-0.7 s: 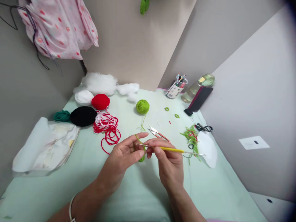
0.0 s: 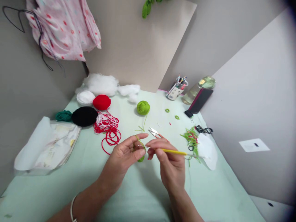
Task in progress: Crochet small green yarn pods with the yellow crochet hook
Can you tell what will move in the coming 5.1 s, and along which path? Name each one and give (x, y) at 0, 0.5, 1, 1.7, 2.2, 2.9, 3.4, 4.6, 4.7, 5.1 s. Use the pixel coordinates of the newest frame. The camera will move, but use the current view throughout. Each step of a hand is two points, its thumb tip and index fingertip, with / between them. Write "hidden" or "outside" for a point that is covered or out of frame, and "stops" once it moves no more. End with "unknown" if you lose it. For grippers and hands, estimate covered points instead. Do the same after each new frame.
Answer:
yellow crochet hook: (173, 152) (177, 157) (167, 171) (182, 154) (181, 155) (179, 154) (181, 153) (180, 143) (179, 142) (177, 160)
small green crocheted pod: (141, 158) (140, 161) (144, 161) (140, 158) (140, 160) (141, 160) (144, 158) (151, 157) (149, 158) (145, 156)
left hand: (147, 147)/(147, 135) (148, 146)/(150, 138) (149, 147)/(147, 134) (147, 147)/(144, 141) (148, 149)/(145, 142) (148, 150)/(142, 128) (152, 142)/(150, 130) (156, 143)/(153, 130) (156, 143)/(152, 129) (152, 140)/(152, 132)
right hand: (159, 147)/(153, 146) (158, 151)/(152, 147) (150, 154)/(144, 149) (164, 149)/(158, 148) (162, 151)/(155, 151) (158, 150)/(153, 150) (163, 146)/(158, 144) (166, 139)/(158, 140) (163, 138)/(154, 138) (160, 147)/(153, 142)

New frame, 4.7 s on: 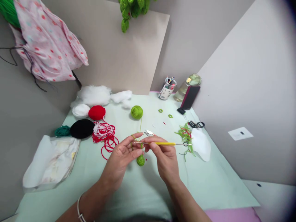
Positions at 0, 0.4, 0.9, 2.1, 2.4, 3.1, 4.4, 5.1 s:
yellow crochet hook: (164, 144) (164, 159) (153, 138) (118, 124) (123, 127) (140, 145) (155, 143) (154, 135)
small green crocheted pod: (141, 160) (138, 159) (131, 151) (106, 141) (108, 142) (118, 155) (126, 158) (142, 153)
orange thread snips: (150, 133) (150, 133) hidden (122, 152) (123, 147) (127, 161) hidden (136, 149)
left hand: (145, 146)/(143, 133) (142, 144)/(143, 136) (136, 140)/(135, 139) (102, 131)/(101, 131) (109, 132)/(104, 132) (123, 143)/(121, 143) (135, 143)/(129, 127) (120, 129)/(122, 129)
right hand: (150, 142)/(143, 142) (150, 149)/(143, 146) (145, 142)/(144, 128) (123, 146)/(125, 156) (120, 151)/(122, 149) (121, 171)/(120, 169) (138, 143)/(136, 141) (144, 135)/(141, 136)

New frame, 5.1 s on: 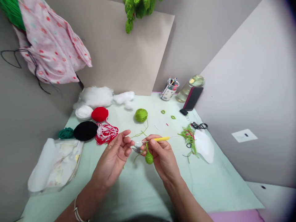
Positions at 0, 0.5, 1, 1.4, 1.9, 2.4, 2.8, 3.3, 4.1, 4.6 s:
yellow crochet hook: (160, 139) (161, 139) (164, 143) (161, 159) (163, 152) (152, 173) (165, 155) (168, 147) (170, 147) (163, 147)
small green crocheted pod: (149, 158) (154, 154) (152, 153) (137, 157) (135, 154) (136, 158) (133, 156) (131, 158) (133, 161) (137, 164)
left hand: (125, 132)/(127, 133) (135, 146)/(136, 152) (129, 145)/(130, 144) (138, 147)/(146, 144) (141, 148)/(143, 149) (140, 146)/(138, 136) (138, 146)/(141, 140) (136, 150)/(140, 144) (139, 152)/(144, 143) (143, 154)/(145, 142)
right hand: (150, 139)/(147, 139) (150, 138)/(148, 138) (150, 140)/(148, 140) (143, 149)/(139, 146) (146, 147)/(144, 146) (141, 156)/(134, 149) (148, 148)/(143, 146) (155, 145)/(151, 146) (155, 146)/(151, 146) (152, 150)/(148, 152)

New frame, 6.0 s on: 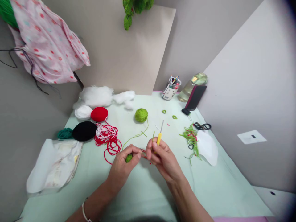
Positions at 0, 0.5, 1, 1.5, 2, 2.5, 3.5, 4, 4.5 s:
yellow crochet hook: (159, 139) (169, 132) (172, 136) (146, 159) (150, 153) (151, 148) (148, 151) (147, 148) (145, 145)
small green crocheted pod: (129, 158) (139, 156) (137, 148) (136, 151) (136, 151) (136, 150) (137, 153) (139, 150) (136, 150)
left hand: (141, 153)/(142, 159) (142, 149)/(147, 156) (138, 147)/(136, 142) (138, 151)/(132, 148) (136, 147)/(132, 146) (136, 150)/(131, 147) (135, 152)/(138, 149) (135, 151)/(138, 149) (135, 151)/(136, 147)
right hand: (151, 140)/(148, 148) (161, 133)/(159, 139) (160, 136)/(157, 133) (138, 153)/(133, 145) (134, 152)/(135, 143) (135, 150)/(135, 147) (133, 152)/(134, 155) (135, 149)/(139, 155) (138, 145)/(140, 156)

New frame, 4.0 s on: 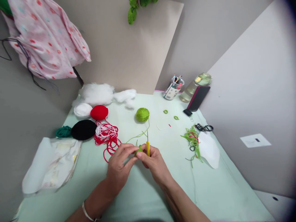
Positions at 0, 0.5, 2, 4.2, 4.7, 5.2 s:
yellow crochet hook: (148, 148) (145, 145) (147, 149) (163, 135) stops
small green crocheted pod: (139, 150) (136, 150) (138, 150) (165, 113) stops
black phone with red case: (198, 99) (198, 99) (198, 99) (198, 110) (194, 118) (194, 118)
clear green water bottle: (194, 88) (194, 88) (194, 88) (194, 88) (195, 88) (210, 88)
right hand: (137, 151)/(141, 157) (140, 146)/(141, 158) (142, 146)/(136, 153) (192, 108)/(205, 101) (195, 90)/(199, 87) (209, 82)/(223, 76)

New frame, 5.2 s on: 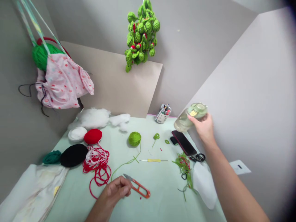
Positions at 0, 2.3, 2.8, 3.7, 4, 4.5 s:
yellow crochet hook: (154, 160) (154, 160) (153, 163) (158, 139) (152, 163) (150, 166)
small green crocheted pod: (156, 136) (156, 136) (156, 136) (148, 152) (143, 161) (134, 167)
clear green water bottle: (190, 117) outside stops
left hand: (132, 185)/(128, 191) (111, 178)/(113, 177) (114, 177)/(113, 179) (133, 175)/(137, 167) (137, 175)/(134, 162) (132, 171)/(131, 163)
right hand: (188, 113)/(198, 109) (149, 201)/(142, 186) (157, 164)/(155, 166) (154, 140)/(155, 139) (143, 166)/(139, 157) (137, 168)/(138, 157)

